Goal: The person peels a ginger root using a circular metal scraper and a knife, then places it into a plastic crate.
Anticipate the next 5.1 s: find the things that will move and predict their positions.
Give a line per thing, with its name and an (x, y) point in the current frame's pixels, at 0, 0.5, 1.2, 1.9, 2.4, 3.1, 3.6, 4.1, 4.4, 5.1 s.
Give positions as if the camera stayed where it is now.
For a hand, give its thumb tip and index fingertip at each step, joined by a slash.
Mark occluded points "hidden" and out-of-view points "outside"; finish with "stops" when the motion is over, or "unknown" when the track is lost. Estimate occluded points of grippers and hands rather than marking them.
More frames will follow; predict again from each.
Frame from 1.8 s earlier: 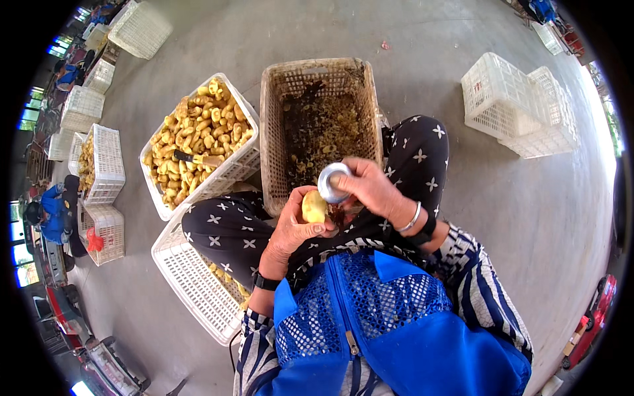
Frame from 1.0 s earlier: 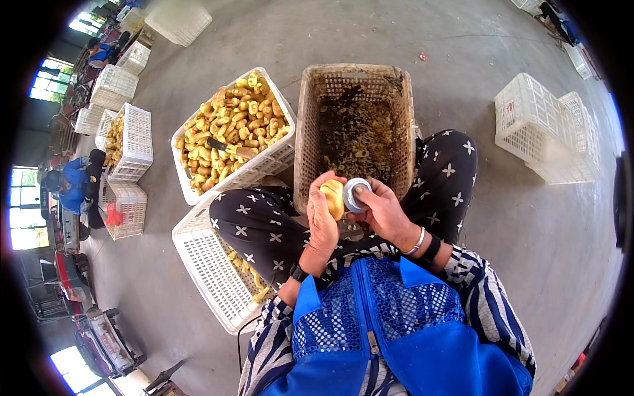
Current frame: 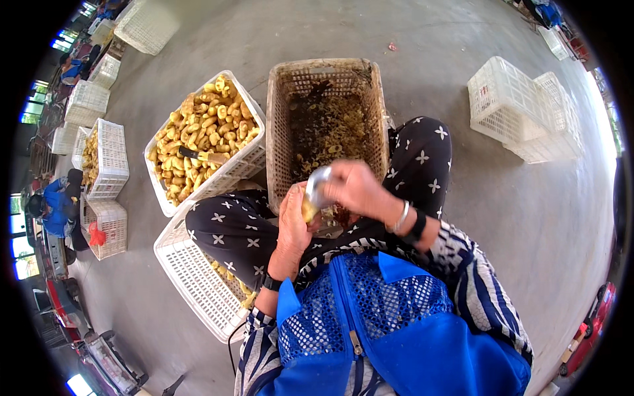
peeled yellow ginger root: (309, 209) (309, 197) (300, 198) (306, 207) (317, 210) (323, 214) (322, 216) (326, 222) (330, 225) (314, 201)
circular metal scraper: (320, 186) (339, 176) (323, 198) (325, 211) (339, 200) (341, 193) (345, 207) (346, 216) (350, 210) (336, 190)
left hand: (293, 185)/(315, 186) (301, 208)/(311, 173) (284, 200)/(309, 179) (314, 225)/(315, 185) (341, 221)/(330, 190) (351, 220)/(334, 199) (347, 235)/(331, 199) (347, 236)/(334, 208) (346, 238)/(336, 203) (335, 218)/(320, 181)
right hand: (323, 188)/(328, 184) (338, 169)/(337, 175) (323, 201)/(331, 196) (326, 207)/(335, 199) (336, 200)/(328, 190) (340, 195)/(343, 188) (341, 207)/(334, 199) (342, 215)/(336, 206) (345, 210)/(344, 207) (332, 187)/(331, 188)

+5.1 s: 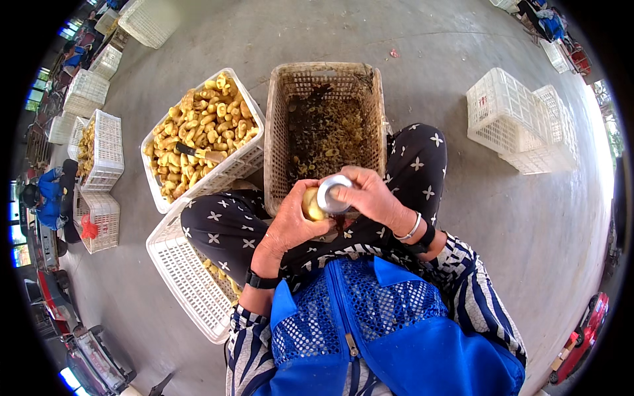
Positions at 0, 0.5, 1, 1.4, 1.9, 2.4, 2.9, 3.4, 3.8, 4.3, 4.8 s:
peeled yellow ginger root: (312, 204) (286, 170) (289, 147) (291, 142) (288, 131) (288, 130) (290, 123) (283, 126) (292, 120) stops
circular metal scraper: (335, 194) (348, 233) (308, 131) (313, 112) (307, 110) (307, 113) (307, 115) (306, 104) (319, 98) (308, 105) (313, 97)
left hand: (333, 222)/(319, 184) (297, 185)/(293, 154) (304, 164)/(302, 130) (299, 154)/(288, 116) (297, 142)/(293, 114) (299, 139)/(297, 116) (301, 129)/(303, 113) (272, 109)/(291, 112) (285, 107)/(296, 108) (281, 107)/(290, 108) (278, 105)/(288, 106)
right hand: (332, 191)/(330, 191) (344, 234)/(348, 233) (307, 130)/(316, 132) (310, 110)/(313, 113) (307, 108)/(310, 110) (305, 111)/(305, 113) (306, 116)/(312, 115) (304, 102)/(301, 102) (314, 95)/(318, 100) (308, 102)/(315, 106) (312, 95)/(317, 97)

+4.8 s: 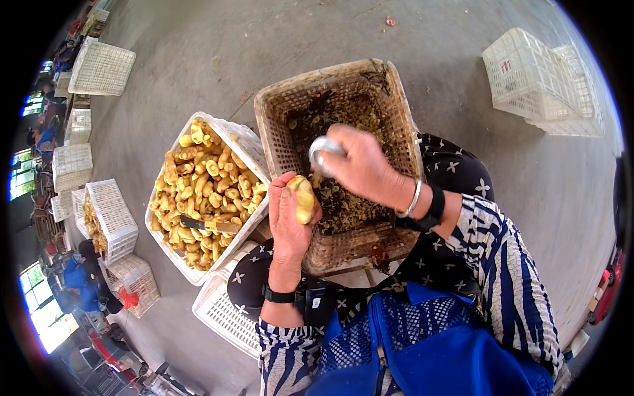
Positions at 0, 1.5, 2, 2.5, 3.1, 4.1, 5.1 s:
circular metal scraper: (326, 156) (319, 180) (325, 159) (325, 174) (327, 173) (324, 172) (324, 185)
left hand: (282, 186)/(295, 174) (284, 191)/(303, 178) (279, 190)/(298, 171) (321, 211)/(307, 184) (316, 206)/(297, 183) (298, 200)/(292, 172) (287, 187)/(315, 190)
right hand: (324, 155)/(331, 155) (320, 180)/(326, 174) (326, 158)/(336, 157) (330, 166)/(336, 168) (328, 171)/(335, 173) (326, 170)/(335, 170) (324, 187)/(316, 181)

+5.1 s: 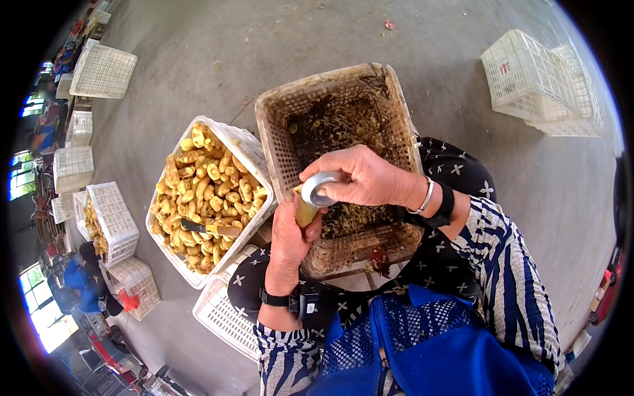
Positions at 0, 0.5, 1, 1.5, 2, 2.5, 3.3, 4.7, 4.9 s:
circular metal scraper: (323, 189) (324, 176) (324, 175) (326, 174) (325, 175) (327, 177) (323, 186) (314, 190) (310, 203)
left hand: (287, 191)/(314, 194) (290, 200)/(303, 189) (286, 195)/(303, 191) (280, 196)/(297, 190) (269, 190)/(299, 186) (274, 190)/(297, 192) (275, 190)/(298, 198) (274, 186)/(303, 188) (278, 187)/(306, 192)
right hand: (323, 191)/(315, 185) (321, 177)/(331, 175) (323, 174)/(332, 175) (324, 175)/(332, 174) (326, 176)/(331, 176) (327, 178)/(332, 176) (324, 186)/(332, 183) (315, 192)/(300, 177) (314, 202)/(302, 189)

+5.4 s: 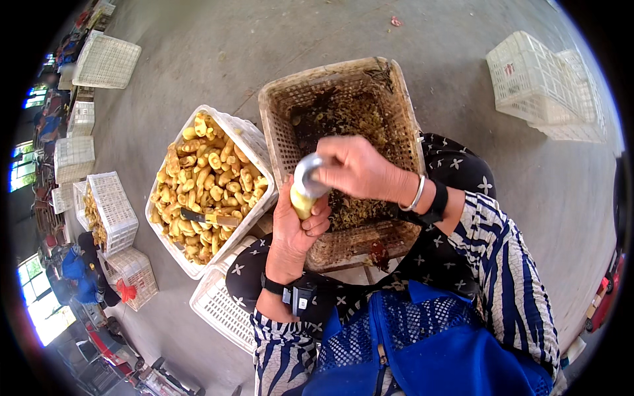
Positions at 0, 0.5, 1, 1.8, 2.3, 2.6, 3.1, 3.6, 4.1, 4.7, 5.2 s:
peeled yellow ginger root: (301, 200) (279, 194) (252, 228) (194, 264) (187, 267) (228, 272) (284, 277) (294, 269) (293, 266) (296, 266) (302, 254)
circular metal scraper: (313, 175) (312, 181) (278, 216) hidden hidden (241, 199) stops
knife with yellow-banded handle: (210, 218) (210, 218) (210, 218) (210, 218) (205, 211) (275, 247) (333, 285) (343, 284) (347, 281) (344, 284) (349, 273)
left hand: (286, 175)/(313, 188) (295, 205)/(277, 178) (232, 233)/(249, 209) (184, 274)/(187, 258) (184, 274)/(180, 262) (215, 278)/(217, 269) (275, 286)/(269, 255) (281, 275)/(278, 246) (280, 273)/(277, 243) (285, 269)/(292, 243) (289, 252)/(295, 229)
right hand: (321, 174)/(323, 170) (314, 180)/(315, 180) (285, 213)/(290, 210) (235, 207)/(234, 194) (216, 224)/(224, 210) (290, 259)/(292, 253) (348, 296)/(342, 284) (355, 295)/(362, 289) (359, 291)/(361, 284) (355, 293)/(353, 283) (361, 284)/(362, 274)

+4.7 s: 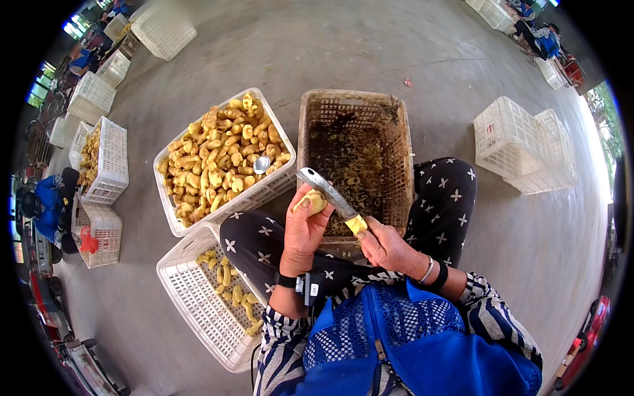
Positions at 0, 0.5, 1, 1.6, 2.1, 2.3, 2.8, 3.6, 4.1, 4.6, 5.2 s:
peeled yellow ginger root: (312, 202) (317, 198) (316, 196) (316, 193) (320, 196) (319, 200) (319, 204) (317, 201) (306, 192) (266, 169) (277, 168)
knife with yellow-banded handle: (353, 220) (357, 216) (360, 219) (357, 215) (377, 200) (375, 213) (371, 226) (368, 232) (357, 217) (294, 181) (295, 176)
left hand: (305, 198)/(314, 182) (309, 190)/(316, 177) (313, 191)/(318, 173) (319, 191)/(317, 176) (320, 199)/(322, 176) (320, 207)/(322, 178) (325, 209)/(325, 178) (323, 207)/(323, 176) (310, 186)/(319, 174) (266, 176)/(262, 165) (268, 173)/(267, 162)
right hand: (361, 231)/(356, 231) (365, 229)/(364, 226) (365, 238)/(373, 228) (358, 228)/(364, 208) (378, 216)/(376, 215) (378, 228)/(378, 225) (375, 241)/(379, 234) (371, 250)/(378, 236) (364, 234)/(367, 223) (299, 194)/(310, 193) (299, 189)/(310, 186)

